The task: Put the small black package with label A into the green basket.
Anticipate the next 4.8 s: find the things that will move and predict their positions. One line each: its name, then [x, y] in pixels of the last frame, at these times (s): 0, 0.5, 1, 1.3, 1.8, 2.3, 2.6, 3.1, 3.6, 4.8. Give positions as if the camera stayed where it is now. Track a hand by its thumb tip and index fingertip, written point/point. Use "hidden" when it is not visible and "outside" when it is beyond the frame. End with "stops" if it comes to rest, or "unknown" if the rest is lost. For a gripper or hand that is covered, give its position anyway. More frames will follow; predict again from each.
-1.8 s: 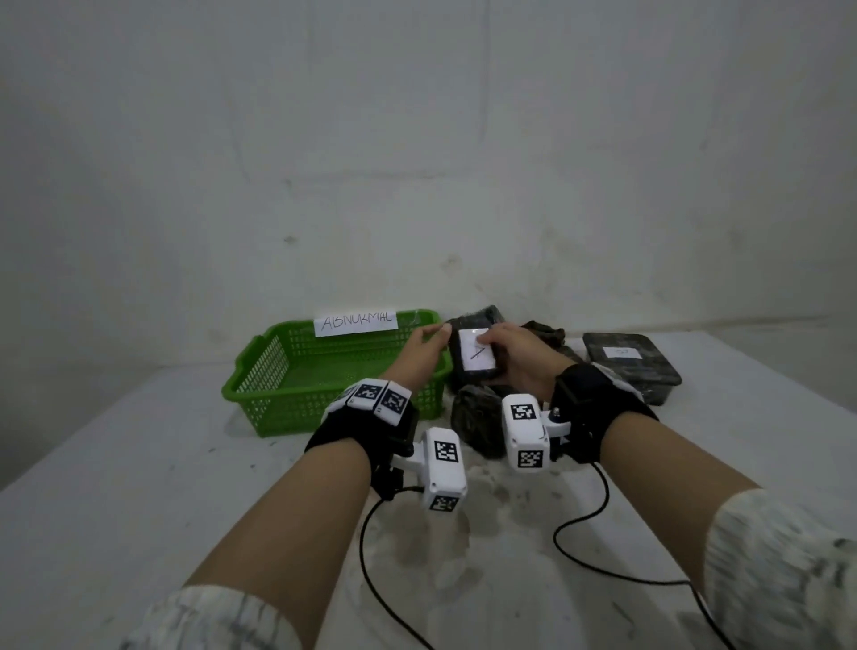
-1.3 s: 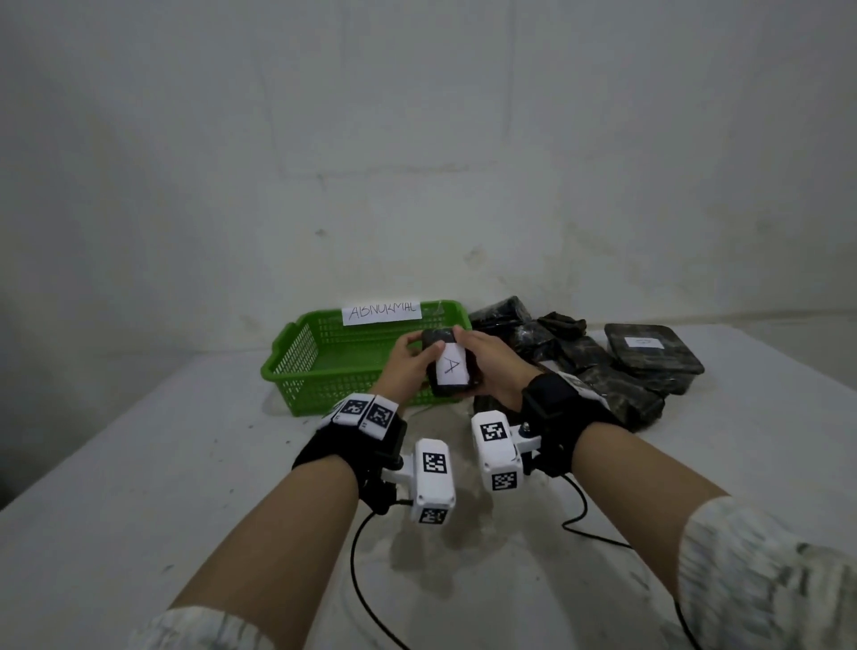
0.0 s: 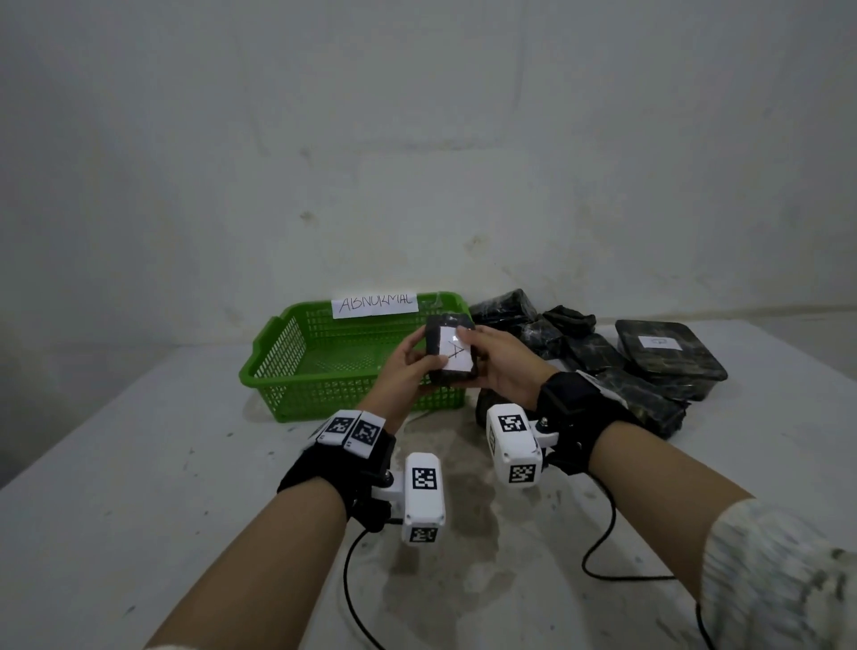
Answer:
small black package with label A: [451, 348] [456, 346] [467, 356] [473, 357] [469, 348] [467, 354] [465, 362] [468, 356] [463, 356] [472, 352]
left hand: [447, 360]/[436, 328] [442, 338]/[445, 325] [459, 332]/[458, 325] [465, 348]/[458, 320] [462, 352]/[457, 324] [457, 360]/[454, 316] [457, 348]/[465, 322] [466, 345]/[469, 328] [460, 343]/[447, 320] [468, 341]/[473, 331]
right hand: [455, 331]/[444, 335] [466, 332]/[470, 331] [464, 334]/[455, 337] [475, 333]/[465, 334] [465, 364]/[459, 342] [481, 328]/[468, 331] [466, 336]/[458, 339] [463, 366]/[458, 339] [466, 341]/[464, 321] [469, 351]/[470, 326]

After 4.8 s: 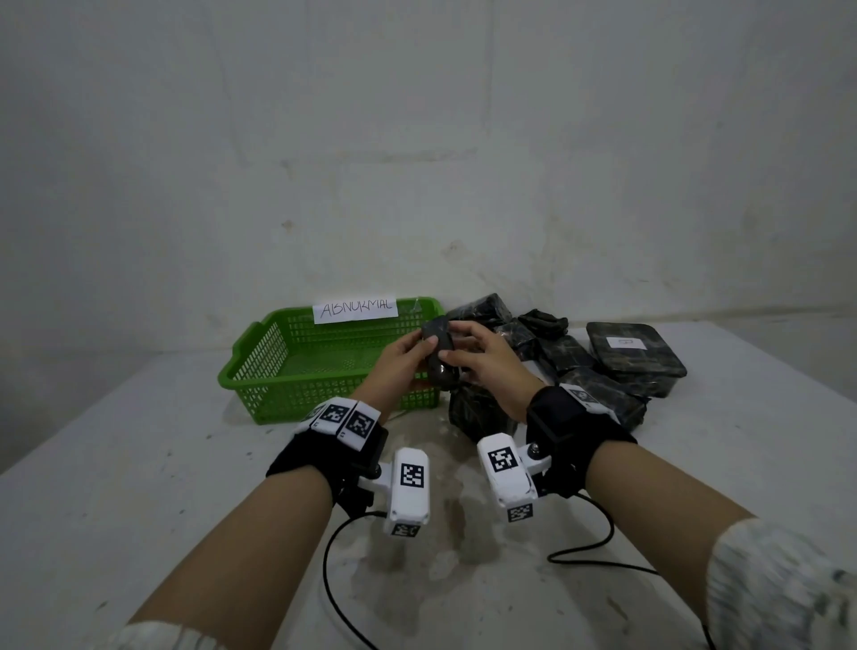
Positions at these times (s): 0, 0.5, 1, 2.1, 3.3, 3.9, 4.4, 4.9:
small black package with label A: [441, 351] [424, 346] [434, 356] [438, 338] [430, 334] [417, 350] [327, 316] [305, 320]
left hand: [437, 341]/[443, 331] [427, 342]/[416, 319] [417, 323]/[445, 344] [431, 334]/[418, 302] [416, 327]/[419, 330] [412, 341]/[407, 329] [328, 308]/[319, 314] [259, 335]/[257, 333]
right hand: [438, 351]/[439, 327] [423, 354]/[431, 312] [434, 355]/[429, 336] [445, 328]/[442, 327] [450, 331]/[436, 331] [431, 318]/[430, 333] [354, 315]/[357, 321] [324, 318]/[332, 320]

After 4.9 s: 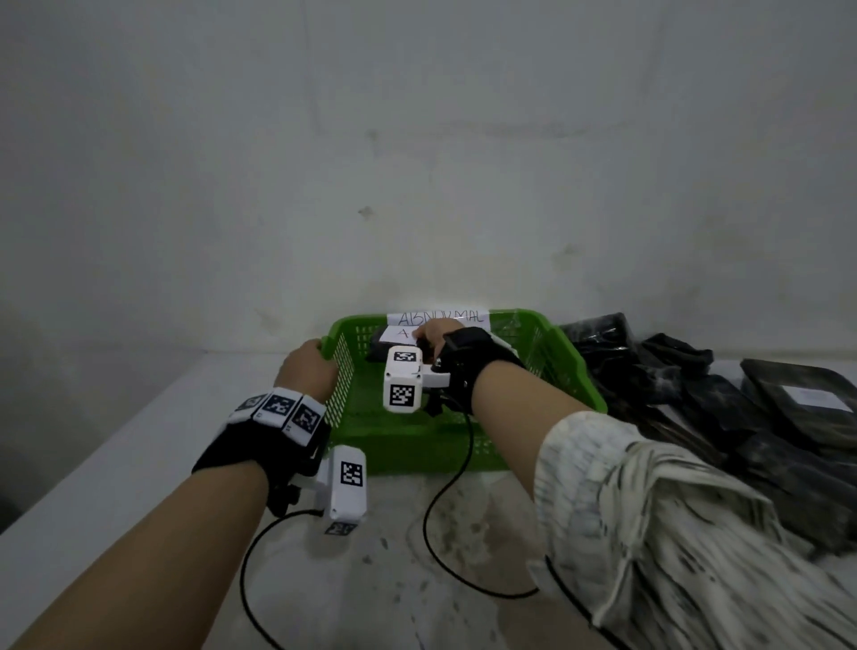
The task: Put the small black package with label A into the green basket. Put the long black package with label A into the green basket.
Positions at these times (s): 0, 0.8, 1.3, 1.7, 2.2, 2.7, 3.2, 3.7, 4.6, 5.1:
small black package with label A: [392, 340] hidden hidden [405, 374] stops
long black package with label A: hidden hidden hidden [664, 437] [664, 437] [661, 393] [628, 394] [619, 396] [623, 364] [617, 377]
left hand: [332, 354]/[327, 348] [348, 349]/[340, 334] [480, 333]/[469, 313] [615, 415]/[595, 396] [591, 417]/[599, 389] [635, 363]/[604, 342] [628, 348]/[605, 328] [621, 377]/[592, 335] [611, 398]/[589, 347] [613, 397]/[580, 351]
right hand: [408, 333]/[413, 333] [395, 345]/[397, 341] [522, 300]/[531, 296] [650, 409]/[689, 385] [651, 441]/[676, 445] [679, 386]/[668, 385] [643, 332]/[611, 353] [632, 362]/[622, 376] [627, 391]/[604, 366] [615, 401]/[596, 368]

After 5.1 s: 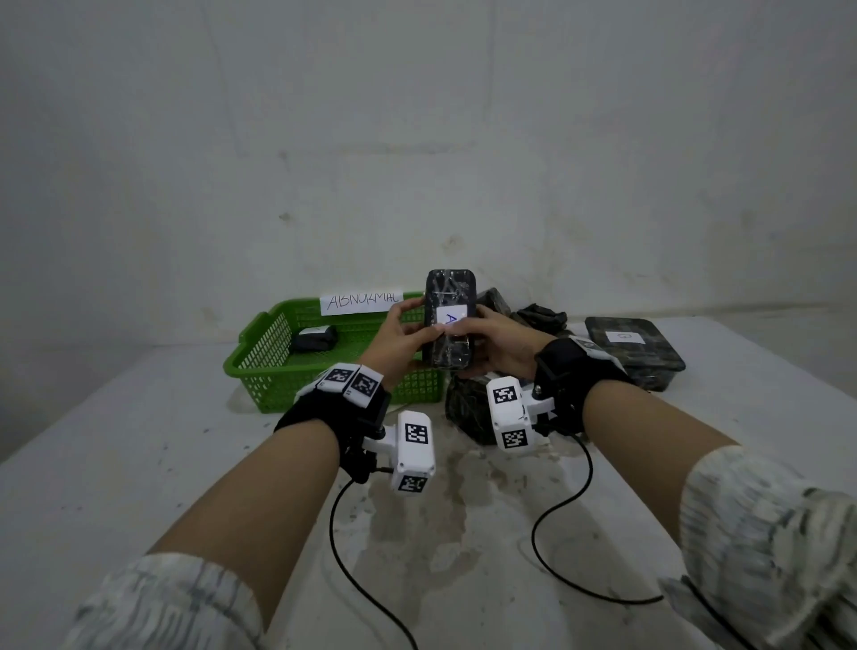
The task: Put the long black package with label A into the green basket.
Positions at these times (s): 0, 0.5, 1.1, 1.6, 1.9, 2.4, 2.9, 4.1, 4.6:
long black package with label A: [450, 319] [444, 329] [442, 335] [441, 319] [441, 314] [440, 308] [427, 306] [434, 330] [436, 322]
left hand: [442, 330]/[428, 304] [429, 298]/[434, 302] [442, 310]/[454, 313] [431, 291]/[423, 282] [439, 302]/[434, 281] [438, 306]/[428, 283] [419, 305]/[415, 295] [432, 279]/[437, 284] [431, 297]/[421, 281]
right hand: [440, 331]/[441, 316] [451, 306]/[463, 317] [446, 288]/[427, 302] [437, 288]/[441, 279] [445, 290]/[448, 280] [441, 301]/[448, 288] [431, 295]/[456, 278] [440, 283]/[443, 283] [435, 294]/[433, 284]

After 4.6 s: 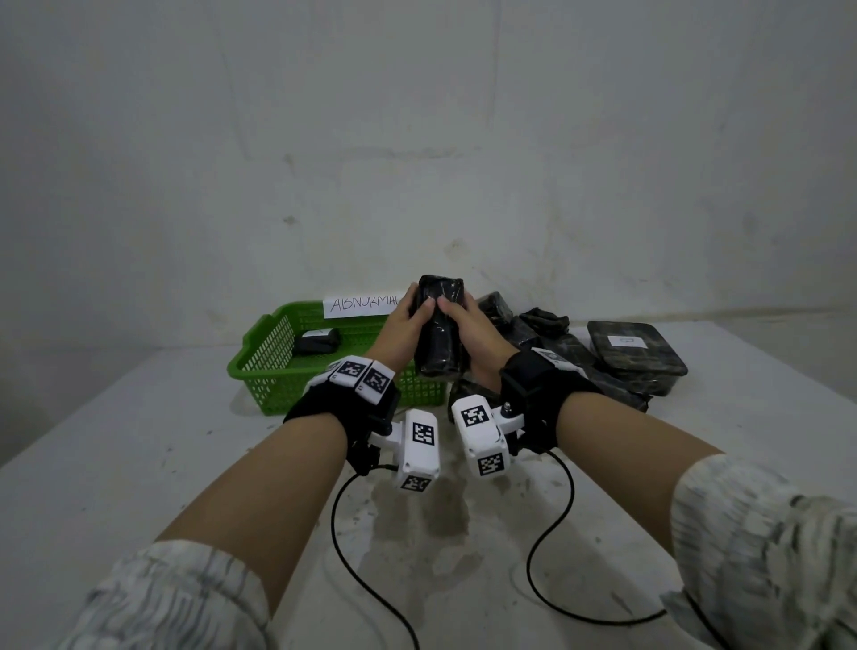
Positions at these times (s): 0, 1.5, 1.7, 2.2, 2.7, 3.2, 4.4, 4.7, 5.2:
long black package with label A: [439, 326] [440, 310] [439, 310] [422, 319] [433, 335] [435, 336] [435, 310] [432, 310] [438, 317]
left hand: [434, 300]/[424, 285] [431, 322]/[428, 308] [431, 326]/[421, 306] [417, 291]/[435, 313] [437, 300]/[434, 314] [425, 292]/[432, 311] [432, 327]/[436, 307] [423, 318]/[411, 286] [423, 294]/[430, 297]
right hand: [438, 298]/[436, 288] [434, 326]/[430, 305] [441, 321]/[438, 302] [445, 308]/[426, 303] [441, 284]/[440, 289] [429, 304]/[438, 298] [436, 327]/[430, 302] [423, 332]/[431, 296] [436, 304]/[429, 301]

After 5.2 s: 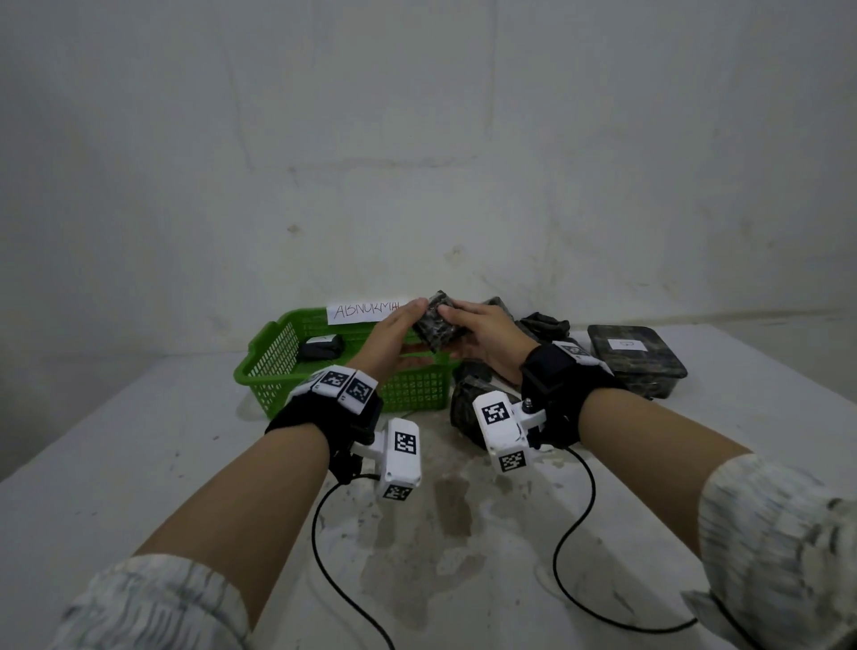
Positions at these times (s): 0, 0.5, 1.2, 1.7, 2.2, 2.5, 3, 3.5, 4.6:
long black package with label A: [439, 322] [436, 315] [432, 313] [425, 327] [439, 315] [436, 320] [423, 320] [431, 328] [379, 309]
left hand: [424, 299]/[432, 303] [426, 309]/[422, 292] [417, 293]/[427, 299] [424, 351]/[417, 302] [441, 321]/[432, 292] [420, 304]/[428, 297] [413, 302]/[418, 296] [422, 308]/[407, 290] [349, 298]/[338, 309]
right hand: [437, 310]/[430, 307] [435, 320]/[429, 302] [428, 328]/[429, 293] [451, 275]/[446, 288] [445, 299]/[433, 296] [437, 316]/[426, 297] [423, 325]/[417, 298] [417, 269]/[426, 300] [390, 299]/[413, 297]

